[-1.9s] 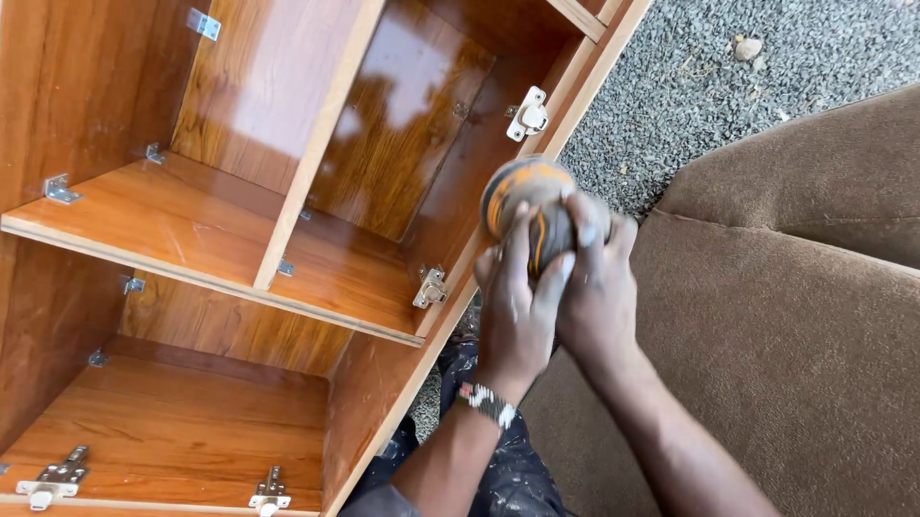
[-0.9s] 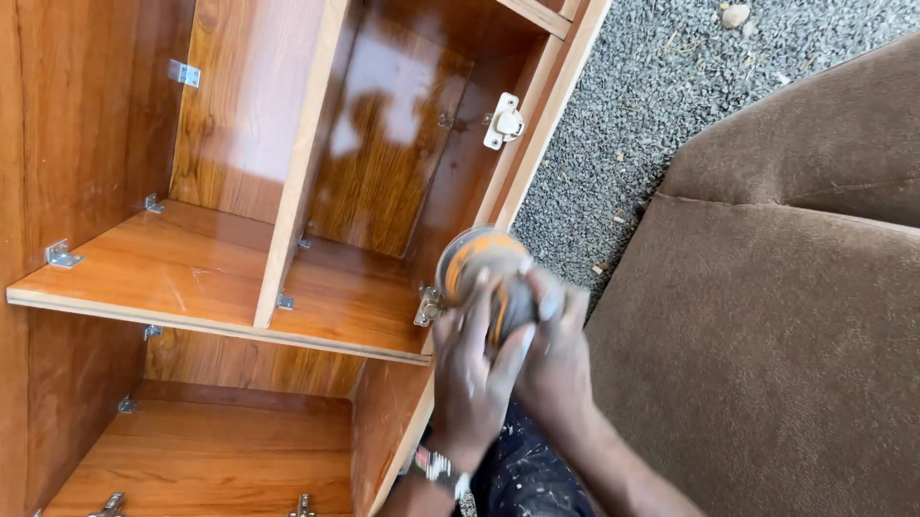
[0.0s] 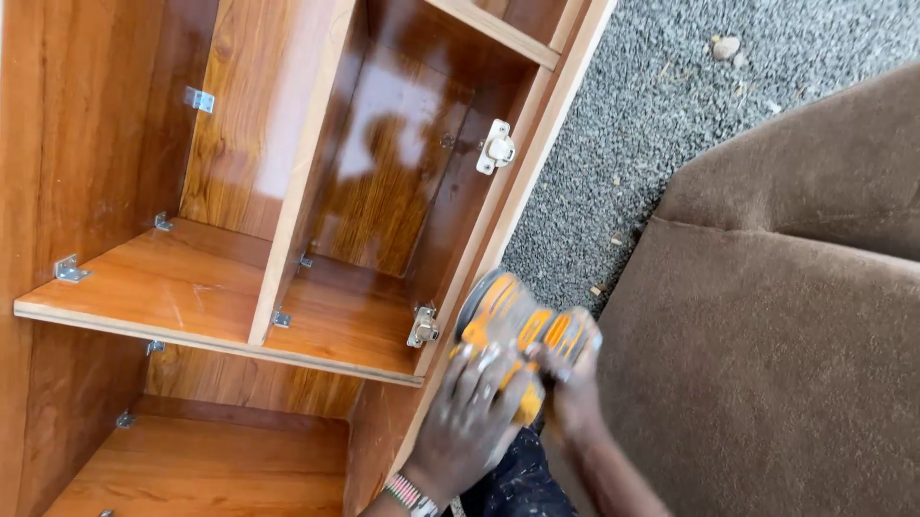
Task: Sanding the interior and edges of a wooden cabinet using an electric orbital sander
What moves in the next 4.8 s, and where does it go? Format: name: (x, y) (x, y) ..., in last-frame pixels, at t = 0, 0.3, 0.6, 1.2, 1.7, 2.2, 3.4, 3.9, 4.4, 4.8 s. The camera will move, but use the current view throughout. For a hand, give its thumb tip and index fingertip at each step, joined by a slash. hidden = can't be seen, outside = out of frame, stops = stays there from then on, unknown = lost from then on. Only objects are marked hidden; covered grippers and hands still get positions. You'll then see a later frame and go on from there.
orange and grey orbital sander: (517, 333) (587, 206) (494, 326) (513, 206) (484, 323) (575, 171) (607, 62) (501, 280) (542, 206) (495, 345)
left hand: (523, 414)/(527, 368) (603, 300)/(565, 240) (537, 411)/(503, 360) (583, 308)/(508, 250) (506, 409)/(471, 378) (619, 273)/(569, 221) (643, 185)/(598, 130) (550, 381)/(496, 340) (597, 310)/(534, 257) (534, 447)/(483, 379)
right hand: (534, 350)/(570, 316) (575, 234)/(650, 161) (482, 393)/(502, 312) (486, 254)/(492, 150) (473, 388)/(509, 304) (574, 206)/(630, 110) (607, 99)/outside (485, 346)/(520, 264) (539, 257)/(591, 155) (485, 400)/(535, 320)

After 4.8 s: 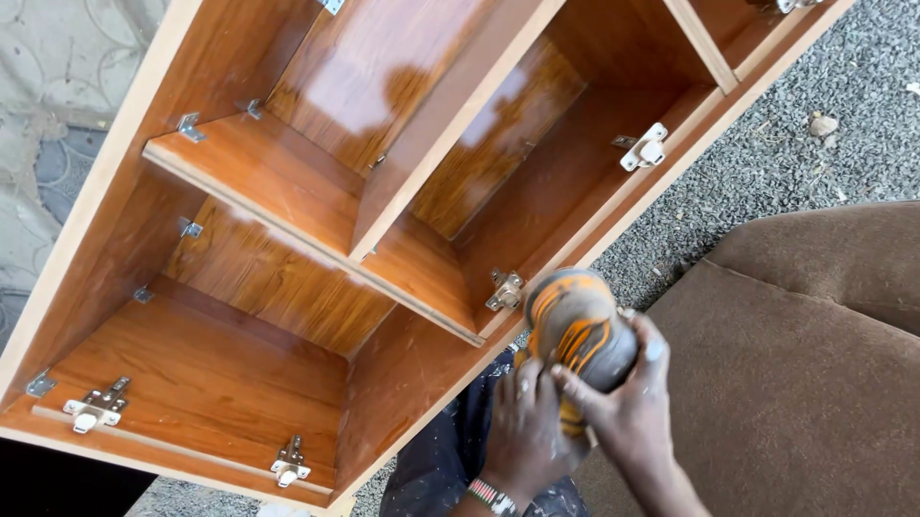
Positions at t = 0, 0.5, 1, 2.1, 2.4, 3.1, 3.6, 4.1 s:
orange and grey orbital sander: (578, 330) (443, 352) (381, 316) (181, 245) (204, 242) (214, 235) (423, 332) (439, 294)
left hand: (584, 433)/(552, 358) (442, 444)/(421, 386) (386, 396)/(351, 343) (244, 291)/(221, 277) (273, 297)/(256, 286) (279, 210)/(257, 263) (500, 297)/(487, 329) (515, 242)/(502, 291)
right hand: (561, 378)/(631, 318) (409, 392)/(478, 336) (348, 374)/(411, 296) (213, 305)/(130, 231) (225, 308)/(141, 238) (244, 277)/(162, 227) (451, 384)/(382, 360) (488, 352)/(407, 318)

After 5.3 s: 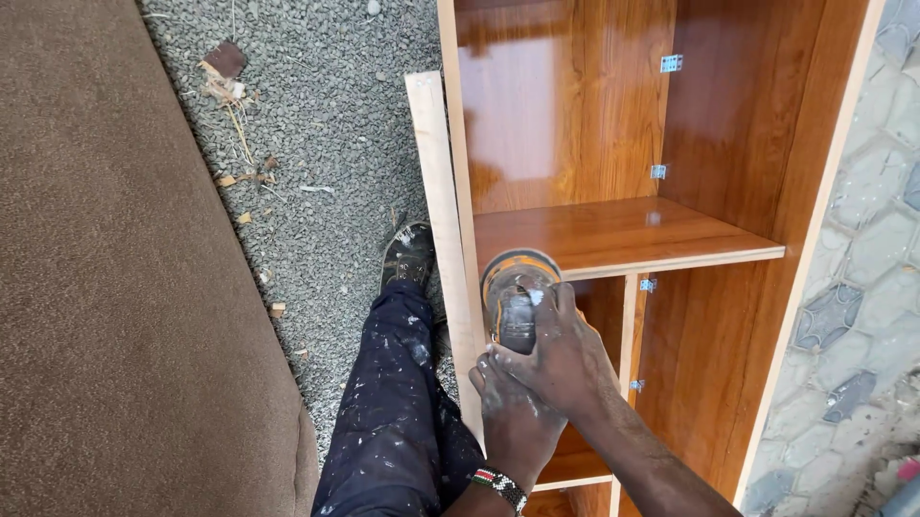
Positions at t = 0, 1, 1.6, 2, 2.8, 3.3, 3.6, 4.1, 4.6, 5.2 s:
orange and grey orbital sander: (519, 302) (646, 294) (551, 308) (683, 286) (696, 299) (767, 296) (775, 287) (663, 292) (788, 246) (691, 304)
left hand: (552, 380)/(508, 346) (647, 380)/(618, 325) (555, 391)/(533, 344) (673, 373)/(645, 312) (686, 394)/(672, 319) (749, 378)/(731, 310) (755, 371)/(742, 304) (660, 386)/(642, 329) (774, 334)/(752, 275) (690, 401)/(673, 343)
right hand: (490, 349)/(532, 306) (629, 319)/(693, 276) (520, 348)/(571, 299) (665, 308)/(729, 268) (681, 318)/(737, 294) (760, 307)/(819, 286) (766, 305)/(825, 278) (632, 325)/(673, 282) (771, 262)/(837, 224) (674, 341)/(726, 297)

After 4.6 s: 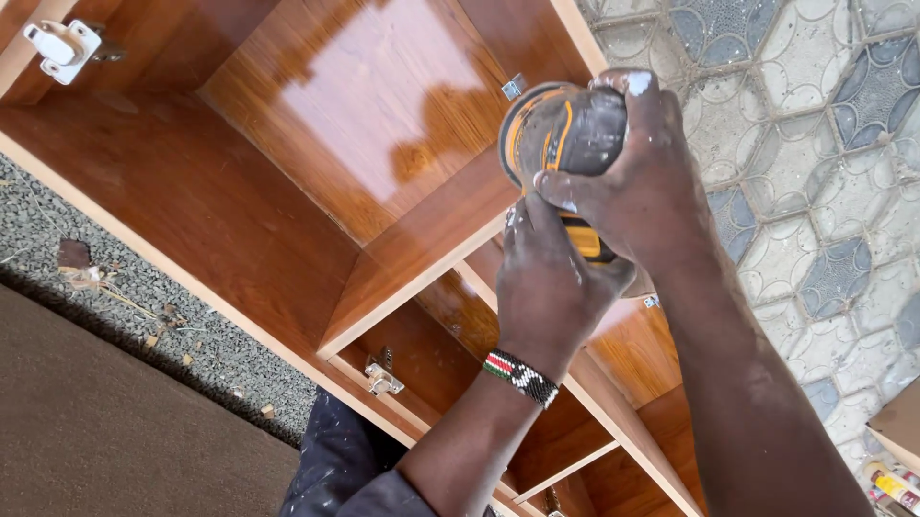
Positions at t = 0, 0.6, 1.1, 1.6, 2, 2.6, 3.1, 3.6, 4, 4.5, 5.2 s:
orange and grey orbital sander: (563, 148) (519, 264) (545, 207) (350, 285) (408, 295) (418, 329) (408, 356) (442, 337) (376, 327) (598, 225) (600, 240)
left hand: (621, 253)/(554, 200) (575, 370)/(520, 318) (612, 311)/(532, 240) (395, 345)/(363, 327) (471, 378)/(412, 338) (441, 411)/(411, 387) (397, 419)/(417, 393) (447, 419)/(432, 372) (350, 421)/(335, 366) (554, 330)/(543, 239) (573, 254)/(647, 236)
right hand: (542, 186)/(600, 88) (500, 326)/(549, 237) (535, 240)/(610, 137) (301, 302)/(327, 246) (369, 318)/(381, 239) (405, 404)/(441, 331) (428, 410)/(421, 400) (451, 413)/(469, 366) (342, 389)/(341, 318) (615, 222)/(665, 214) (633, 244)/(601, 242)

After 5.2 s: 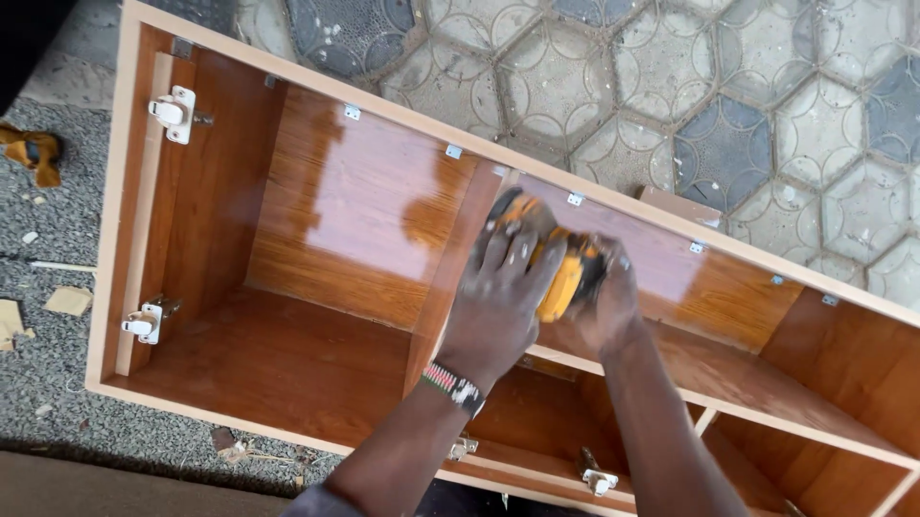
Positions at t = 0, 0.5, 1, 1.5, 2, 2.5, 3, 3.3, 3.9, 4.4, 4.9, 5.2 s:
orange and grey orbital sander: (546, 254) (528, 267) (456, 348) (495, 275) (395, 419) (475, 331) (582, 389) (517, 333) (666, 419) (593, 395) (532, 382) (601, 406)
left hand: (518, 283)/(561, 244) (484, 333)/(508, 271) (494, 431)/(430, 408) (572, 350)/(490, 317) (392, 432)/(360, 410) (544, 409)/(495, 389) (622, 467)/(573, 423) (575, 399)/(512, 354) (705, 469)/(657, 442) (586, 436)/(558, 407) (524, 424)/(491, 405) (602, 458)/(574, 414)
right hand: (588, 235)/(563, 247) (562, 260)/(578, 255) (418, 406)/(415, 329) (480, 315)/(492, 247) (378, 473)/(347, 410) (470, 373)/(465, 299) (603, 391)/(627, 347) (525, 303)/(533, 280) (659, 426)/(695, 369) (568, 451)/(613, 384) (507, 453)/(537, 387) (595, 466)/(629, 400)

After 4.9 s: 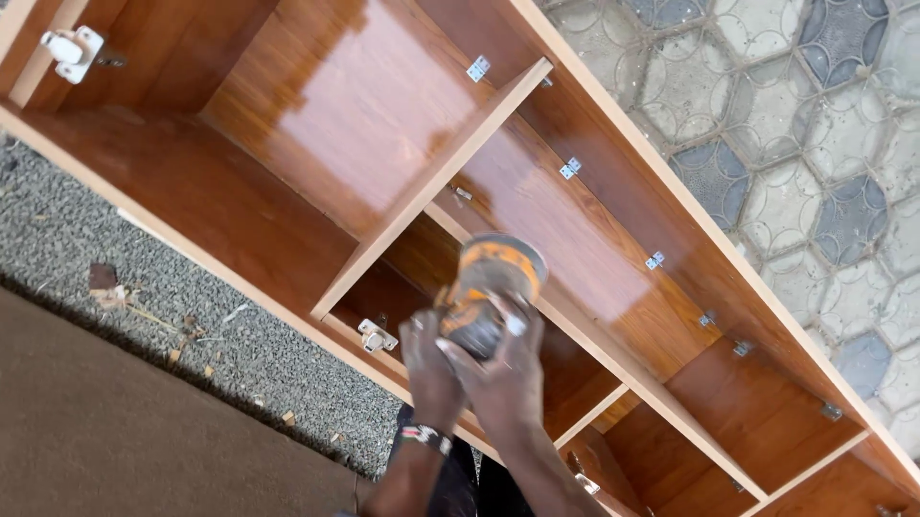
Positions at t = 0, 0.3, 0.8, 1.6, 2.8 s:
orange and grey orbital sander: (489, 296) (546, 340) (458, 282) (652, 406) (712, 487)
left hand: (462, 341)/(437, 312) (526, 393)/(516, 342) (413, 329)/(414, 302) (614, 446)/(629, 418) (696, 510)/(721, 486)
right hand: (445, 346)/(495, 297) (524, 388)/(575, 340) (422, 319)/(467, 262) (639, 430)/(680, 422) outside/(717, 491)

